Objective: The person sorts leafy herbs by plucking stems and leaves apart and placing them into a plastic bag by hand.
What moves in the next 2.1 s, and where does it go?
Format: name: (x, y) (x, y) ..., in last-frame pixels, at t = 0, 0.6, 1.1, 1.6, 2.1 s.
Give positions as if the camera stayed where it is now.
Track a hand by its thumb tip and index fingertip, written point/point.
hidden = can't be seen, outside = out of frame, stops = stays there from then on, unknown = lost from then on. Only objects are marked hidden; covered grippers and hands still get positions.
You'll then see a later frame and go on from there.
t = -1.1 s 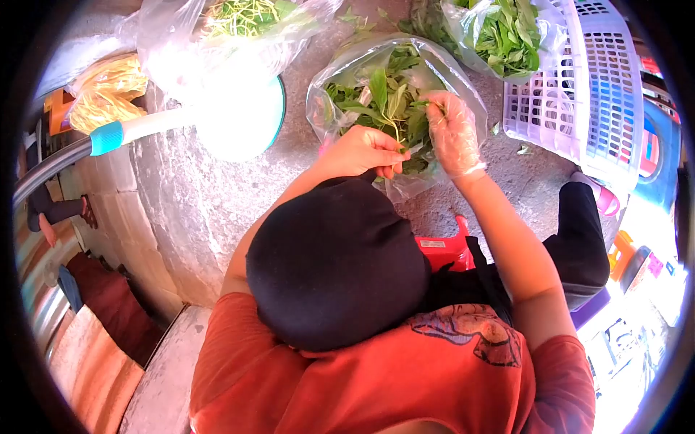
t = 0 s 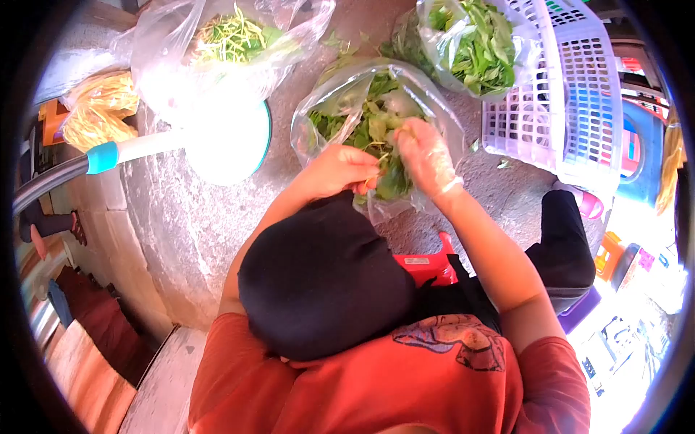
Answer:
thin green herb stem: (381, 161) (187, 30) hidden hidden hidden
sprig of green herb leaves: (395, 132) (487, 30) hidden hidden hidden
left hand: (376, 170)/(373, 182) (189, 45)/(193, 39) (250, 60)/(240, 46) (331, 112)/(323, 91) (348, 122)/(344, 108)
right hand: (402, 135)/(401, 136) (488, 4)/(490, 2) (477, 18)/(474, 13) (385, 139)/(383, 116) (396, 174)/(379, 148)

